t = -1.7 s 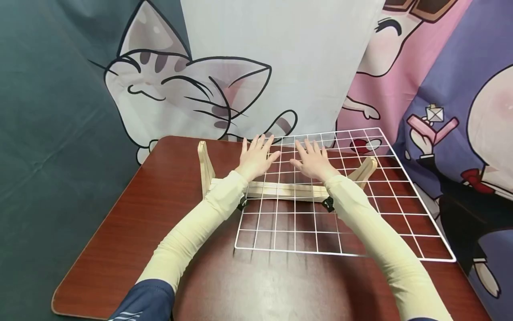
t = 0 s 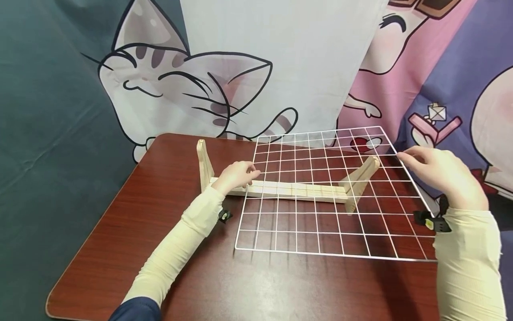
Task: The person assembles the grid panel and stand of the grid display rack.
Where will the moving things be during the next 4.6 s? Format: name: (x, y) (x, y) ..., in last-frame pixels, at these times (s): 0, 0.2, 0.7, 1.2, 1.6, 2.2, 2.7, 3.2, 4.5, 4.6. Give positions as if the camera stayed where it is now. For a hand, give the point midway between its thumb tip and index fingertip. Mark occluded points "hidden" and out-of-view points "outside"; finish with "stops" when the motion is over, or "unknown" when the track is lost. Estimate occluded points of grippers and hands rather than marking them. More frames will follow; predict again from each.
white wire grid panel: (331, 185) (331, 185) (331, 185) (331, 185) (331, 185) (332, 185) (332, 185) (332, 182) (334, 167) (334, 165)
left hand: (257, 174) (253, 179) (245, 195) (247, 209) (247, 213) (247, 220) (245, 220) (244, 218) (246, 206) (246, 205)
right hand: (401, 154) (415, 161) (442, 189) (436, 208) (422, 214) (422, 214) (422, 215) (423, 214) (432, 208) (434, 206)

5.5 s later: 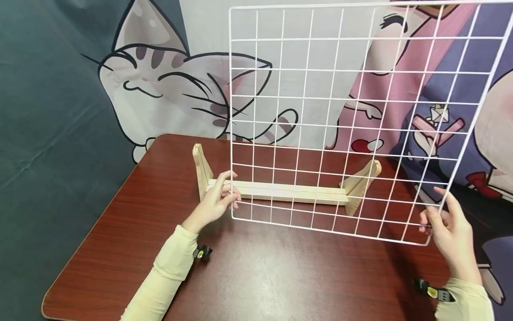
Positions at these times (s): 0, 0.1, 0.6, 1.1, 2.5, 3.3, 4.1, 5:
white wire grid panel: (340, 129) (341, 120) (331, 102) (318, 90) (311, 65) (303, 57) (299, 60) (300, 68)
left hand: (237, 185) (235, 182) (223, 168) (213, 156) (196, 120) (192, 108) (192, 115) (194, 119)
right hand: (433, 198) (431, 196) (419, 186) (411, 175) (407, 134) (402, 122) (393, 124) (387, 135)

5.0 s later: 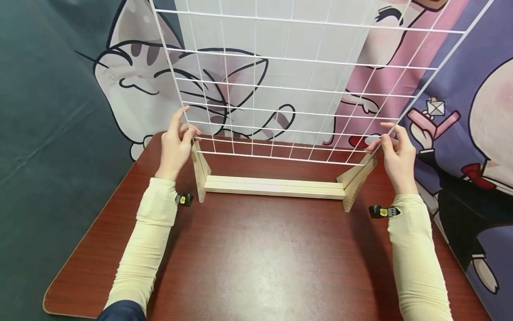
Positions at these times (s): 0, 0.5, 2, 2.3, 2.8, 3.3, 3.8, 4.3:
white wire grid panel: (296, 62) (297, 66) (297, 75) (299, 76) (300, 78) (299, 78) stops
left hand: (190, 115) (190, 119) (193, 126) stops
right hand: (382, 128) (380, 132) (377, 141) stops

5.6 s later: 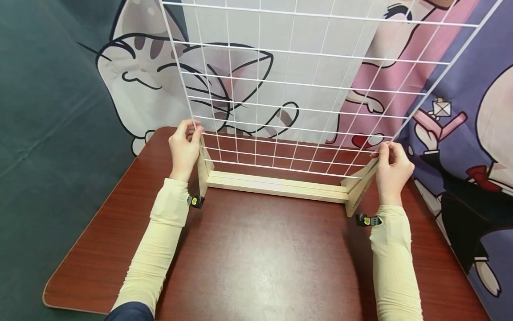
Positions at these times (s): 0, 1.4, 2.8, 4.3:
white wire grid panel: (302, 78) (300, 82) (302, 87) (298, 93)

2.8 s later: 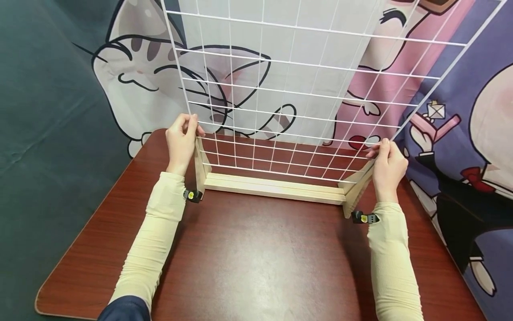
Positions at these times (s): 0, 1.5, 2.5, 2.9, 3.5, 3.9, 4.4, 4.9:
white wire grid panel: (300, 89) (296, 96) (295, 98) stops

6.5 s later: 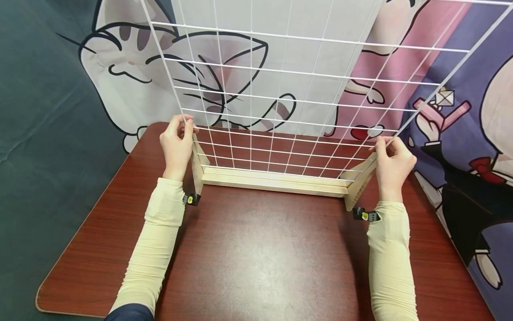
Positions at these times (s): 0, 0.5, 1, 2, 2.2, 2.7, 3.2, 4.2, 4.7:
white wire grid panel: (292, 97) (291, 98) (291, 99) (288, 103) (288, 105) (288, 105) (287, 107) (289, 114) (289, 114)

